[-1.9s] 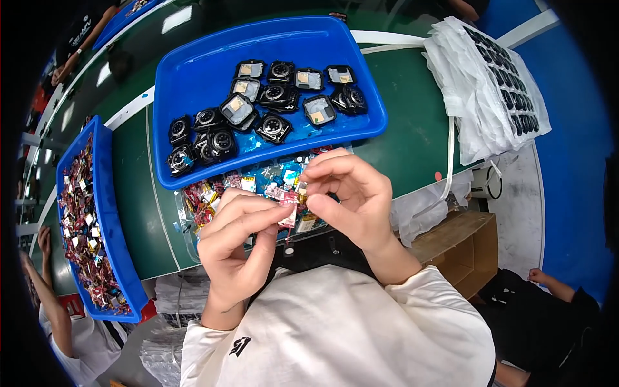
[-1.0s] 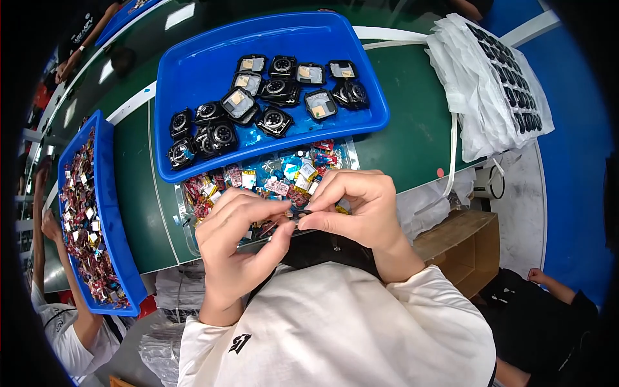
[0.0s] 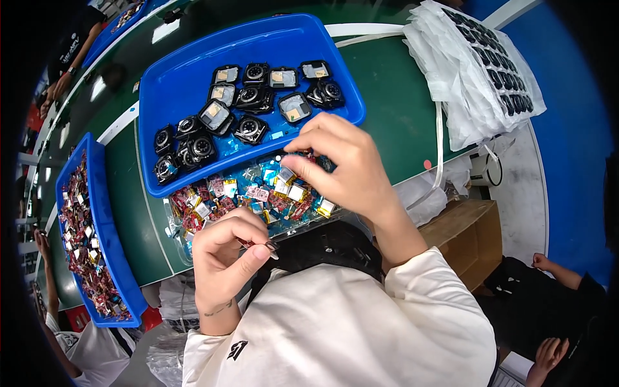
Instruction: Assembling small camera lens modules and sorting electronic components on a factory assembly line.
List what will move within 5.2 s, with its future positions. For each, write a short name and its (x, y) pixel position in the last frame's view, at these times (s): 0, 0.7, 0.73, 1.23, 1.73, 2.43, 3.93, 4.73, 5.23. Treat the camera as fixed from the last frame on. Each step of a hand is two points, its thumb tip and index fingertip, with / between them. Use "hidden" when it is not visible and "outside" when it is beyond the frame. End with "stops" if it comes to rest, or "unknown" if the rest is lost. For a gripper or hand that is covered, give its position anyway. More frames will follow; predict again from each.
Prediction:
red circuit board with battery: (255, 247) (238, 237) (237, 237) (228, 211) (233, 195) (252, 194) (305, 167) (258, 209) (212, 238)
black square watch housing: (295, 107) (296, 93) (305, 83) (267, 170) (263, 174) (282, 172) (311, 136) (244, 196) (201, 226)
strapped bundle of clear plastic trays: (166, 358) (166, 358) (166, 358) (166, 358) (166, 358) (166, 358) (166, 358) (240, 375) (237, 386)
left hand: (272, 250)/(268, 246) (257, 235)/(256, 232) (256, 233)/(256, 230) (249, 194)/(247, 191) (248, 179)/(245, 176) (252, 192)/(251, 188) (285, 182)/(282, 168) (240, 368)/(233, 386) (220, 375)/outside
right hand: (292, 154)/(297, 146) (317, 98)/(322, 92) (319, 88)/(325, 83) (276, 169)/(269, 142) (268, 181)/(259, 156) (281, 169)/(285, 153) (306, 142)/(297, 131) (239, 196)/(235, 180) (206, 230)/(198, 216)

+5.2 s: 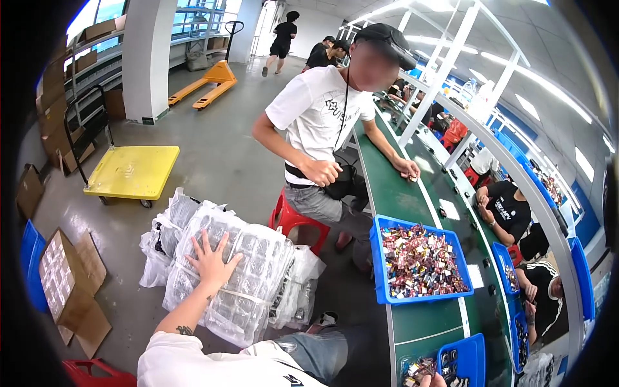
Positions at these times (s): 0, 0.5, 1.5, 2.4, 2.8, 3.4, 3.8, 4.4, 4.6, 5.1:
red circuit board with battery: (418, 375) outside hidden hidden hidden hidden hidden hidden hidden hidden
black square watch housing: (428, 373) outside hidden hidden hidden hidden hidden hidden hidden hidden
strapped bundle of clear plastic trays: (230, 273) (239, 267) (237, 272) (218, 266) (232, 265) (234, 268) (224, 268) (176, 343) (180, 360) (198, 344)
left hand: (241, 259)/(227, 235) (231, 239)/(220, 220) (233, 248)/(223, 227) (239, 276)/(229, 264) (227, 272)/(224, 273) (224, 261)/(213, 271) (200, 270)/(187, 282) (139, 318)/(133, 330) (153, 342)/(149, 352) (167, 337)/(168, 343)
right hand: (427, 376)/(435, 374) outside (490, 367)/(488, 369) (254, 271)/(254, 250) (296, 269)/(300, 257) (278, 287)/(278, 268) (269, 284)/(287, 258) (282, 281)/(290, 255) (281, 282)/(289, 256) (290, 287)/(301, 271)

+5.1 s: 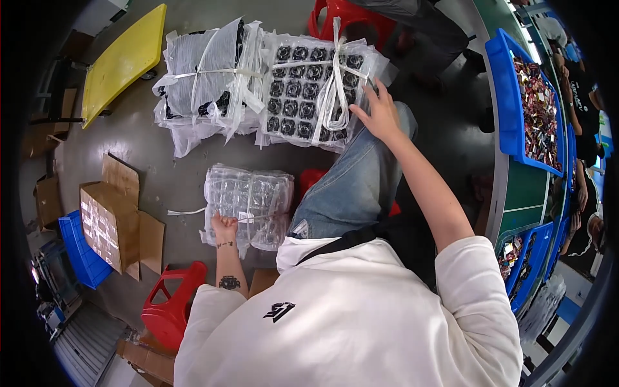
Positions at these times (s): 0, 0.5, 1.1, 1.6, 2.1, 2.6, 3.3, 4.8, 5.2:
strapped bundle of clear plastic trays: (249, 206) (238, 180) (261, 174) stops
tied bundle of trays of black housings: (314, 92) (314, 92) (314, 92) (320, 89) (313, 88) (303, 84) (307, 83) (305, 80) (316, 77)
left hand: (215, 213)/(217, 221) (207, 168)/(210, 175) (332, 116)/(327, 108) (324, 78)/(310, 56) (330, 98)/(315, 102) (327, 77)/(314, 79) (354, 95)/(344, 86) (254, 92)/(253, 88) (279, 63)/(275, 56)
right hand: (352, 109)/(364, 86) (373, 119)/(376, 113) (394, 147)/(393, 142) (294, 128)/(291, 139) (302, 128)/(299, 130) (304, 124)/(297, 126) (303, 122)/(296, 127) (305, 114)/(288, 119) (313, 133)/(307, 143)

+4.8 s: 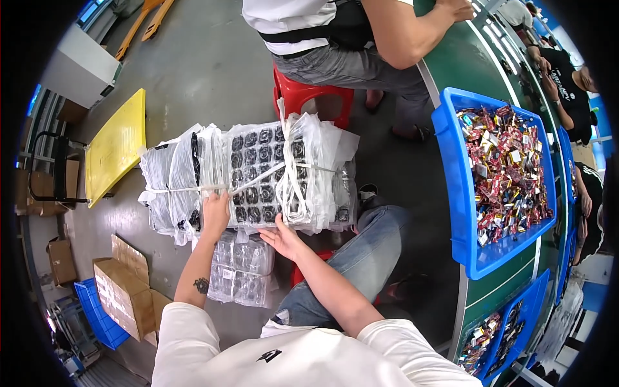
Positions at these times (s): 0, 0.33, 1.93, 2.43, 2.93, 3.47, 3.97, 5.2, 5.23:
tied bundle of trays of black housings: (276, 174) (281, 178) (325, 187) (325, 187) (325, 187) (325, 187) (325, 187) hidden hidden
left hand: (229, 197)/(227, 193) (241, 174)/(237, 165) unknown
right hand: (277, 213)/(266, 217) (280, 241)/(281, 245) unknown

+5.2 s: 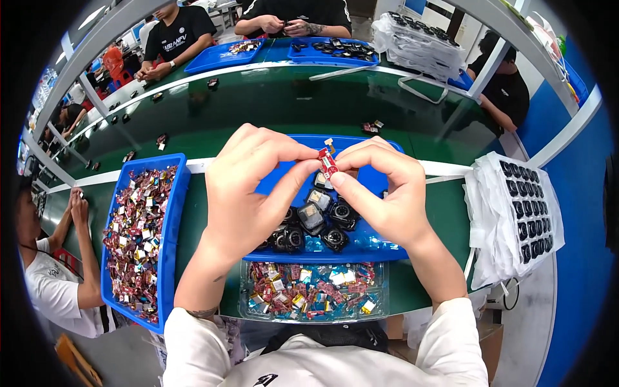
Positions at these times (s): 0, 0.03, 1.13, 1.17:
red circuit board with ribbon connector: (328, 163) (328, 164) (301, 178) (302, 176)
left hand: (315, 168)/(310, 153) (313, 165)/(308, 155) (311, 181)/(310, 175) (312, 181)/(311, 175)

